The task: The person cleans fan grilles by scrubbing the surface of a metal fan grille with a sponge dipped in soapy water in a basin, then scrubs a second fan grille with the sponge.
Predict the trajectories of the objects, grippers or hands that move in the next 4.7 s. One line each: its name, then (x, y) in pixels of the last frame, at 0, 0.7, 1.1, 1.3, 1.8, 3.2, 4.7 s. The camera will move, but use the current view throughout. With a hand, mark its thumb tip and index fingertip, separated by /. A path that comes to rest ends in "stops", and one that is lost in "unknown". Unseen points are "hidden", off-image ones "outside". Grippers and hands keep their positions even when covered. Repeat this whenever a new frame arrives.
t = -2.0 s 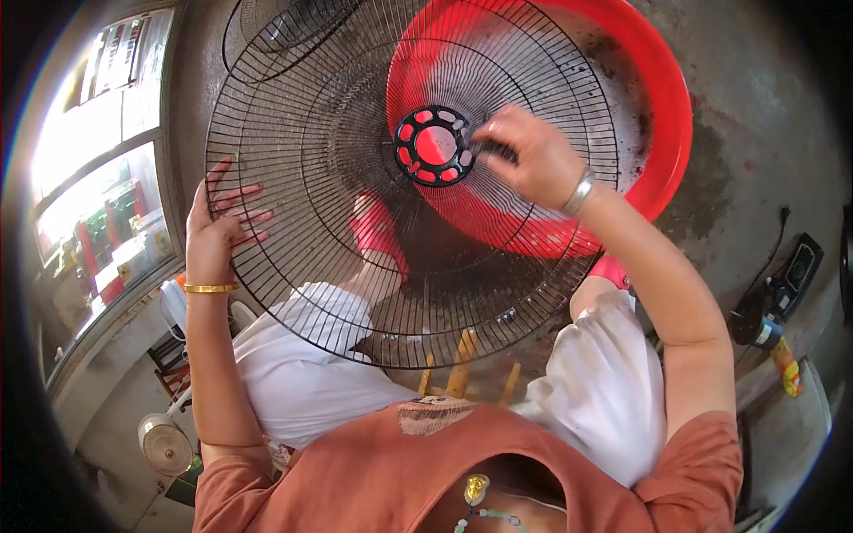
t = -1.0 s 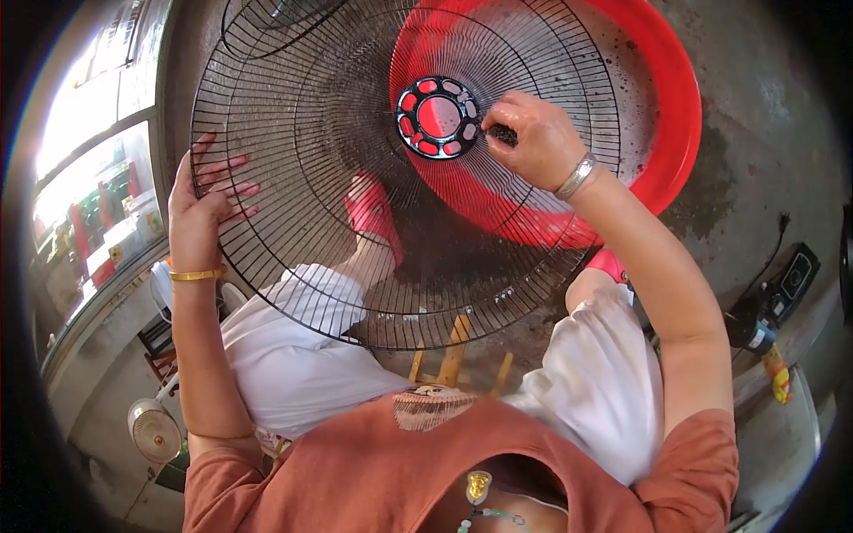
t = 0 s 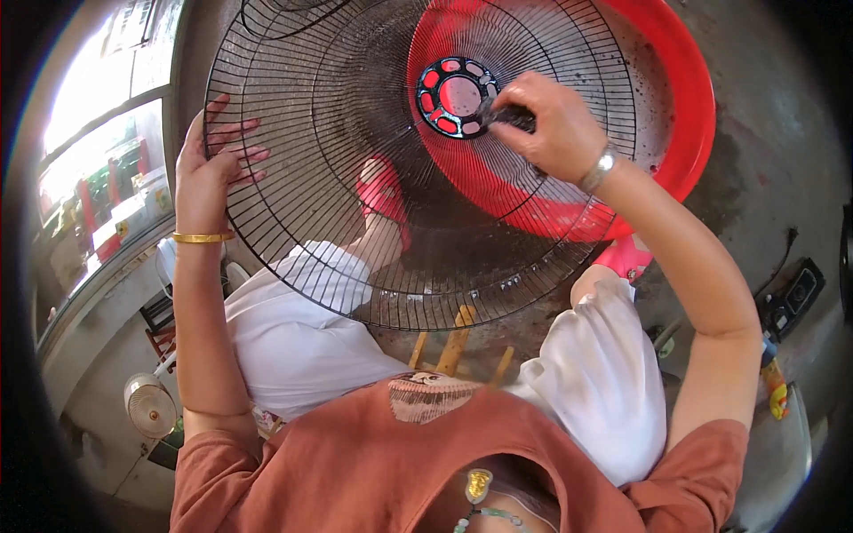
black wire fan grille with perforated hub: (457, 97) (450, 96) (455, 93) (443, 97) (453, 89) (429, 84) (428, 86)
dark scouring sponge: (513, 119) (525, 166) (495, 156) (530, 178) (629, 98) (554, 72) (464, 64)
left hand: (232, 158)/(229, 98) (224, 142)/(218, 100) (221, 130)/(214, 94) (212, 132)/(204, 103) (222, 142)/(224, 110) (199, 149)/(200, 114) (210, 148)/(213, 114)
right hand: (496, 130)/(503, 113) (514, 166)/(515, 156) (481, 163)/(488, 148) (524, 183)/(523, 172) (616, 86)/(627, 100) (547, 83)/(550, 57) (456, 69)/(454, 54)

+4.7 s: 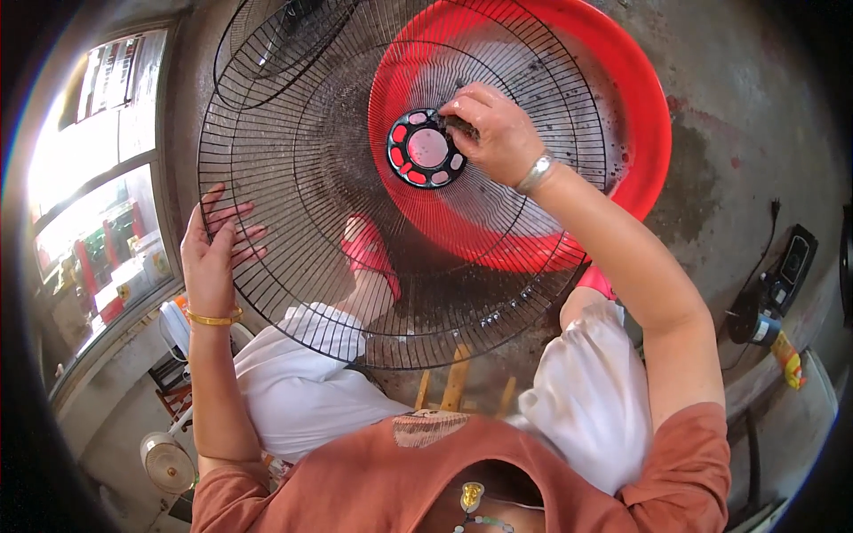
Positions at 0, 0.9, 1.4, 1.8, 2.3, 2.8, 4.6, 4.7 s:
black wire fan grille with perforated hub: (426, 148) (428, 149) (424, 153) (431, 152) (415, 147) (404, 145) stops
dark scouring sponge: (458, 125) (457, 118) (507, 80) (560, 90) (553, 177) (606, 115) (434, 115) (433, 127)
left hand: (225, 221)/(222, 187) (231, 223)/(227, 189) (234, 217)/(227, 187) (231, 208)/(226, 186) (237, 260)/(199, 213) (220, 241)/(203, 201) (220, 252)/(212, 202) (220, 252)/(212, 202)
right hand: (451, 130)/(448, 116) (449, 119)/(445, 104) (496, 84)/(496, 70) (565, 110)/(554, 90) (555, 193)/(555, 171) (606, 136)/(605, 117) (443, 104)/(444, 86) (435, 118)/(435, 100)

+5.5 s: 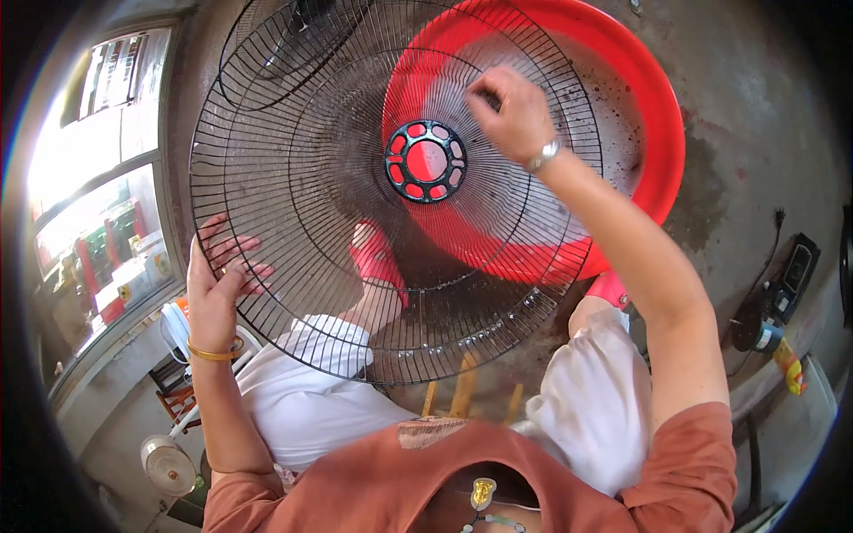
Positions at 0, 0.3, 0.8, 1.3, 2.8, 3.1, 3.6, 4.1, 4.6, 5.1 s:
black wire fan grille with perforated hub: (425, 161) (428, 160) (434, 160) (437, 159) (434, 186) (456, 189) (453, 189) (453, 185) (445, 187) (445, 183)
dark scouring sponge: (489, 99) (488, 75) (484, 57) (462, 62) (449, 135) (480, 83) (487, 89) (507, 78) (613, 119) (517, 88)
left hand: (235, 265)/(224, 216) (237, 265)/(225, 216) (242, 265)/(230, 215) (242, 268)/(231, 216) (249, 275)/(242, 227) (257, 269)/(250, 222) (250, 267)/(239, 214) (249, 263)/(237, 210) (235, 267)/(224, 214) (234, 264)/(223, 209)
right hand: (466, 106)/(472, 102) (469, 81)/(475, 77) (461, 65)/(468, 57) (446, 68)/(451, 63) (436, 120)/(447, 117) (463, 89)/(472, 85) (473, 96)/(482, 94) (492, 82)/(499, 77) (610, 124)/(608, 106) (500, 98)/(502, 88)

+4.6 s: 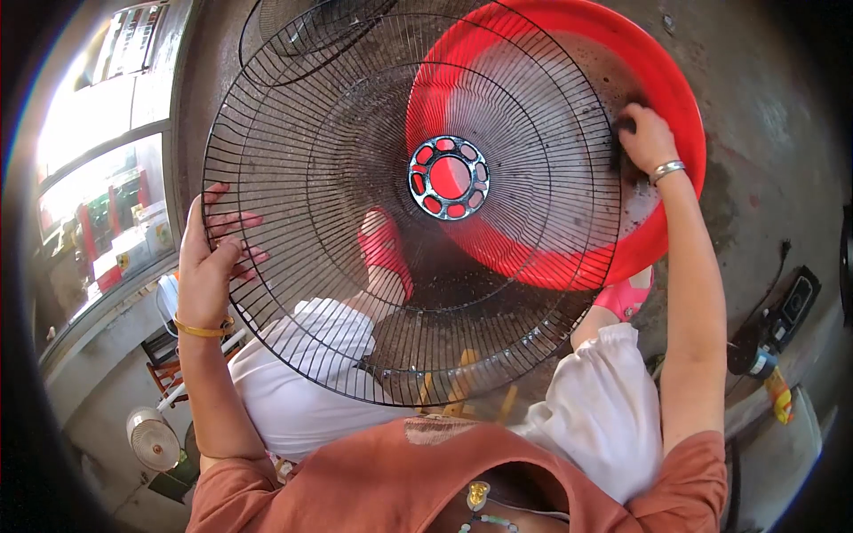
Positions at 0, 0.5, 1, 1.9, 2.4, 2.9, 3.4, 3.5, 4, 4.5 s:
dark scouring sponge: (625, 125) (530, 84) (539, 88) (588, 139) (627, 109) (567, 135) (535, 154) (500, 175) (498, 147) (495, 123)
right hand: (622, 130)/(621, 112) (511, 92)/(515, 83) (516, 98)/(523, 87) (576, 137)/(580, 128) (620, 117)/(622, 94) (547, 136)/(552, 127) (516, 157)/(521, 151) (494, 168)/(500, 162) (489, 143)/(496, 132) (486, 123)/(495, 117)

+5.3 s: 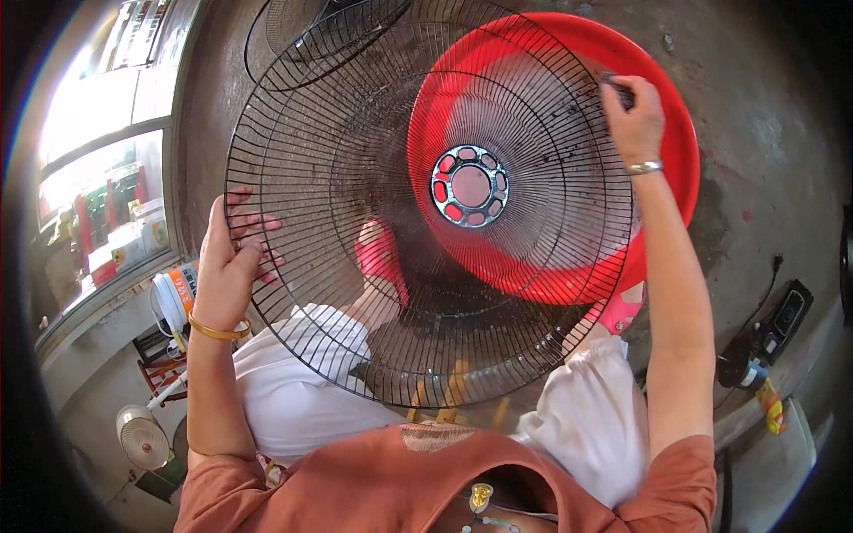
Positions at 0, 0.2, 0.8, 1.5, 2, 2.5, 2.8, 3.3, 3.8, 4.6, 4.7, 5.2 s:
black wire fan grille with perforated hub: (469, 187) (466, 190) (460, 151) (441, 118) (449, 138) (451, 141) (450, 141) (456, 141) (455, 141) (458, 140) stops
dark scouring sponge: (621, 93) (629, 133) (616, 173) (617, 155) (531, 156) (511, 155) (517, 159) (539, 179) (527, 183) (517, 171) (514, 173) (522, 180)
left hand: (252, 242)/(249, 193) (252, 239)/(250, 187) (257, 226)/(227, 171) (238, 231)/(223, 171) (230, 243)/(218, 174) (234, 246)/(222, 178) (237, 245)/(226, 180) (235, 246)/(224, 178) stops
right hand: (602, 91)/(612, 84) (620, 132)/(627, 121) (595, 164)/(600, 169) (615, 161)/(620, 152) (521, 166)/(527, 140) (503, 164)/(512, 142) (517, 170)/(517, 158) (541, 183)/(539, 176) (526, 189)/(523, 175) (515, 166)/(511, 158) (513, 169)/(506, 160) (515, 176)/(513, 167)

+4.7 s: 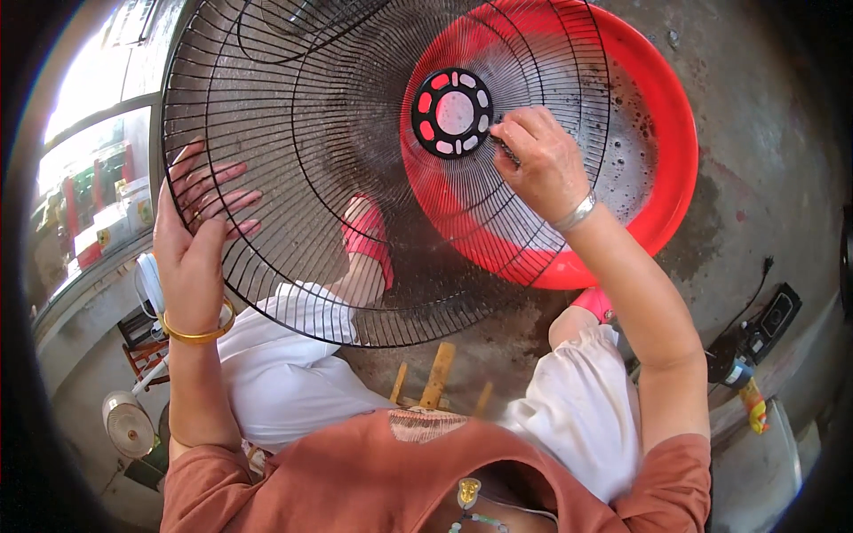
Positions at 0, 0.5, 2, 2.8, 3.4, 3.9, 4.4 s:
dark scouring sponge: (507, 151) (515, 158) (513, 153) (613, 132) (557, 119) (525, 95) (518, 80)
right hand: (505, 146)/(499, 137) (507, 154)/(505, 144) (514, 156)/(517, 145) (600, 131)/(606, 123) (543, 130)/(549, 101) (517, 99)/(522, 79) (516, 83)/(515, 65)

